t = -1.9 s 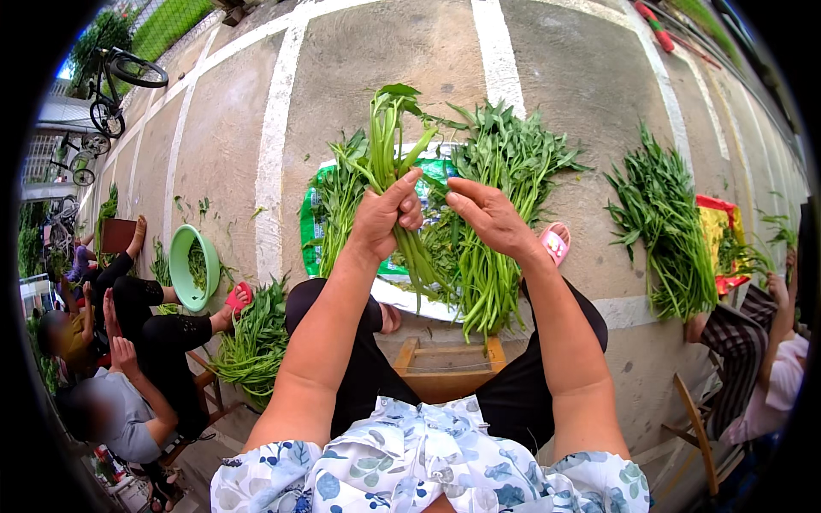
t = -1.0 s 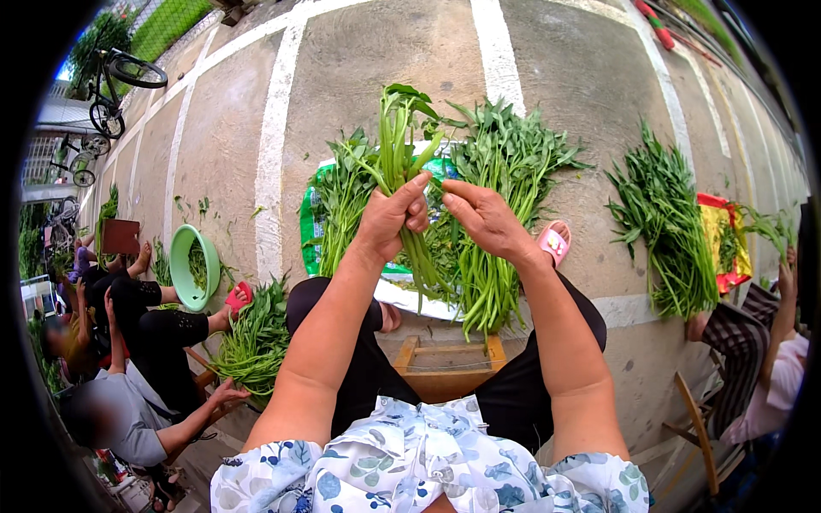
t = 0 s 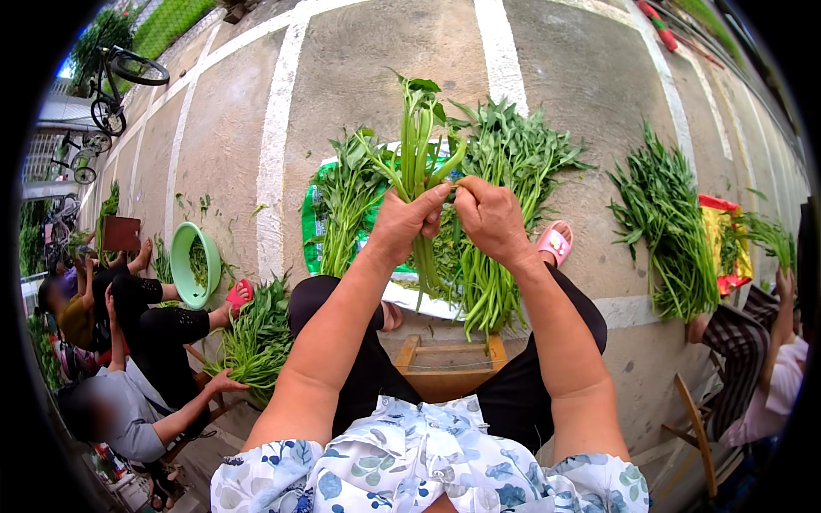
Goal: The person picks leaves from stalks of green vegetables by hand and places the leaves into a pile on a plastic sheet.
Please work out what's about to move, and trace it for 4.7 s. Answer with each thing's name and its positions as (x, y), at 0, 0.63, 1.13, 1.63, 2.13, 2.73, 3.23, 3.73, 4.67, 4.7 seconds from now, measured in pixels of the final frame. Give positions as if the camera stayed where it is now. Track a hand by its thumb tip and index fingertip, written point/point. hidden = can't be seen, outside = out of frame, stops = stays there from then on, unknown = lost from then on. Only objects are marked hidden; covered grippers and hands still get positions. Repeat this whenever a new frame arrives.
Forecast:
left hand: (446, 186)/(441, 196) (428, 197)/(440, 199) (436, 207)/(446, 212) (442, 187)/(441, 194) (446, 186)/(444, 191) (431, 184)/(431, 188) (435, 183)/(435, 191) (448, 193)/(443, 207) (436, 188)/(440, 198) (437, 188)/(441, 198)
right hand: (461, 187)/(461, 195) (465, 179)/(454, 168) (463, 178)/(445, 175) (464, 198)/(459, 184) (470, 176)/(474, 156) (450, 195)/(448, 176) (495, 163)/(491, 163) (456, 201)/(455, 193) (458, 173)/(442, 178) (459, 173)/(443, 178)

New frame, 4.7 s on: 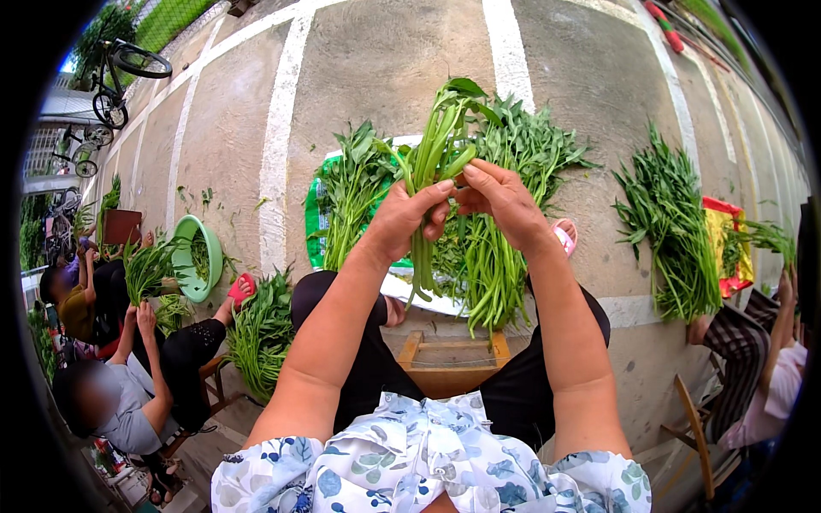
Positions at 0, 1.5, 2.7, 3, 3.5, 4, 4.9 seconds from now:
bunch of water spinach: (430, 167) (394, 166) (412, 218) (384, 220) (251, 308) (311, 337) (303, 356)
left hand: (447, 183)/(450, 194) (418, 168)/(418, 186) (433, 204)/(443, 214) (390, 205)/(395, 207) (247, 291)/(266, 304) (301, 359)/(315, 373) (287, 386)/(290, 389)
right hand: (469, 169)/(452, 173) (450, 212)/(457, 185) (443, 253)/(442, 240) (429, 339)/(420, 306) (389, 354)/(387, 316) (415, 303)/(407, 285) (453, 298)/(453, 285)

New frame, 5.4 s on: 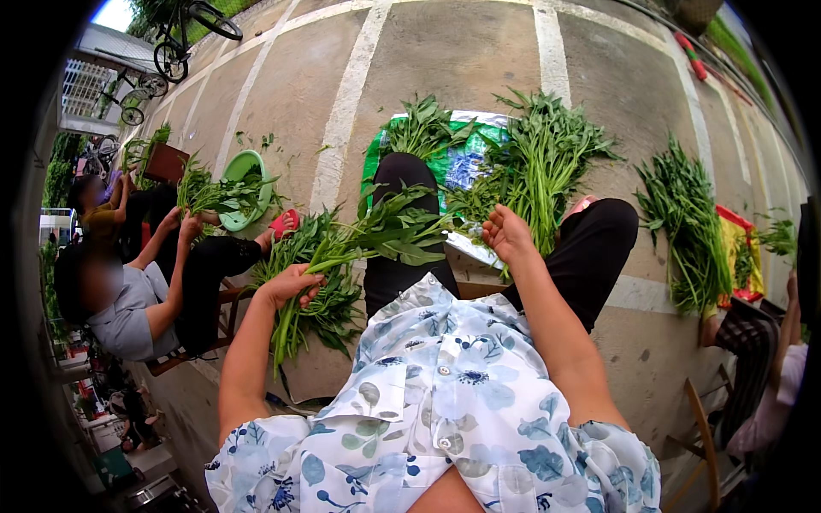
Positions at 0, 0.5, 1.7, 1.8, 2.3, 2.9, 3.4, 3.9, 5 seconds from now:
bunch of water spinach: (346, 253) (346, 253) (345, 256) (347, 255) (347, 255) (347, 256) (345, 259) (345, 258) (330, 197)
left hand: (322, 278)/(322, 282) (320, 281)/(321, 284) (324, 285)/(323, 290) (326, 283)/(325, 288) (328, 285)/(327, 288) (328, 286)/(327, 291) (326, 287)/(325, 291) (326, 287)/(325, 291) (320, 221)/(317, 224)
right hand: (498, 205)/(492, 214) (485, 217)/(466, 236) (521, 173)/(515, 174) (516, 171)/(525, 164) (453, 245)/(455, 230) (483, 225)/(482, 231) (496, 220)/(497, 225) (463, 257)/(459, 245) (498, 209)/(509, 201)

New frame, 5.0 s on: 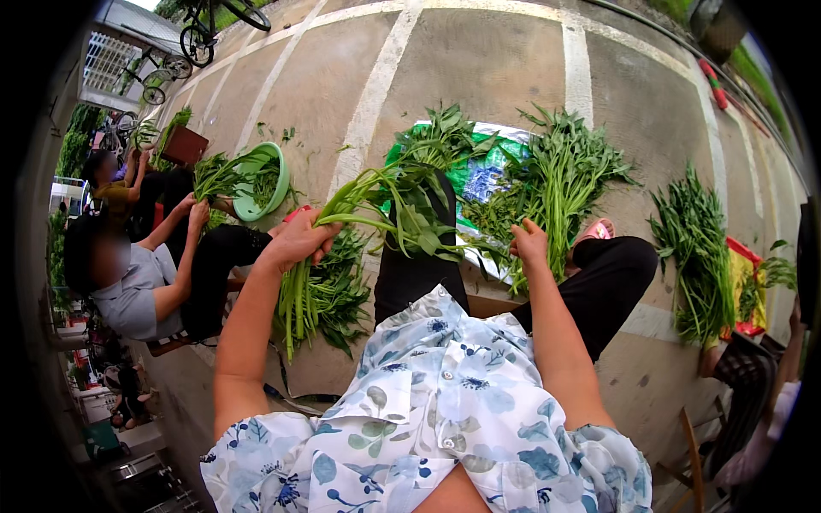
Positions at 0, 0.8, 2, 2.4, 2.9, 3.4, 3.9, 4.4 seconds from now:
bunch of water spinach: (349, 200) (475, 183) (446, 144) (465, 164) (474, 122) (483, 141) (479, 141) (468, 145)
left hand: (337, 223)/(334, 225) (469, 164)/(488, 174) (458, 144)/(471, 150) (486, 157)/(489, 163) (463, 150)/(476, 156) (470, 175)/(480, 186) (465, 180)/(474, 191) (457, 184)/(466, 194)
right hand: (513, 225)/(524, 218) (510, 218)/(510, 213) (476, 243)/(468, 212) (481, 233)/(493, 195) (527, 201)/(530, 193) (520, 187)/(507, 186) (535, 183)/(520, 186) (549, 171)/(542, 175)

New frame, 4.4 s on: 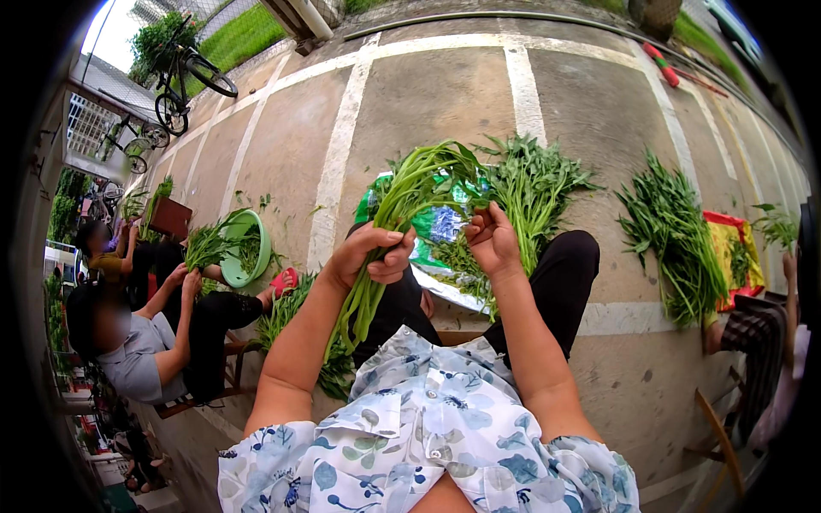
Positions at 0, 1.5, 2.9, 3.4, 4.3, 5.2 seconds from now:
bunch of water spinach: (400, 199) (344, 167) (394, 232) (389, 226) (392, 209) (392, 209)
left hand: (396, 235)/(406, 242) (349, 181)/(355, 186) (384, 263)/(371, 254) (377, 251)/(370, 241) (457, 205)/(459, 192) (456, 207)/(458, 196)
right hand: (495, 202)/(489, 207) (489, 223)/(486, 225) (462, 270)/(465, 263) (467, 270)/(468, 261) (532, 215)/(537, 214) (520, 274)/(537, 266)

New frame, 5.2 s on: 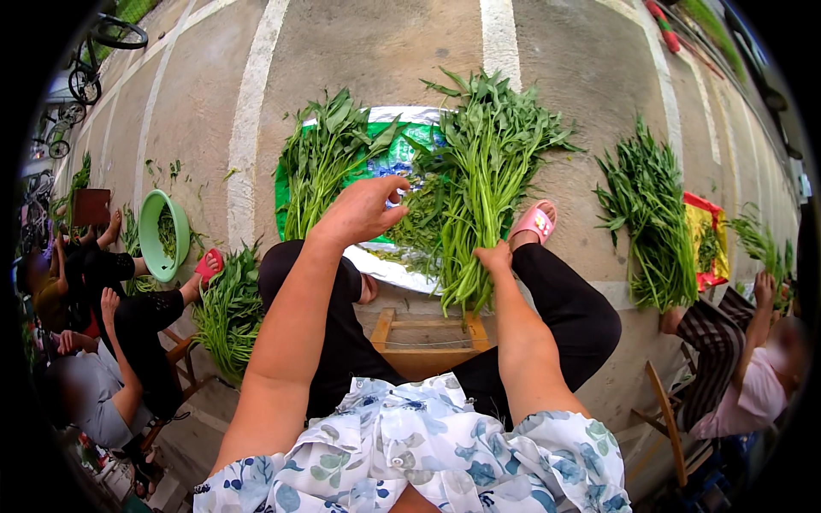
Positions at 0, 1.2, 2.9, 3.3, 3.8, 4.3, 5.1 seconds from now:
bunch of water spinach: (489, 190) (489, 190) (488, 197) (487, 195) (485, 198) (495, 201) (513, 186)
left hand: (401, 209)/(403, 188) (403, 210)/(404, 189) (421, 225)/(422, 203) (446, 260)/(453, 252) (458, 265)/(473, 250) (468, 262)/(480, 250) (475, 250)/(491, 234)
right hand: (477, 250)/(497, 238) (493, 235)/(498, 238) (478, 240)/(487, 236) (472, 238)/(482, 238) (474, 240)/(500, 228) (493, 240)/(509, 228) (517, 230)/(521, 227)

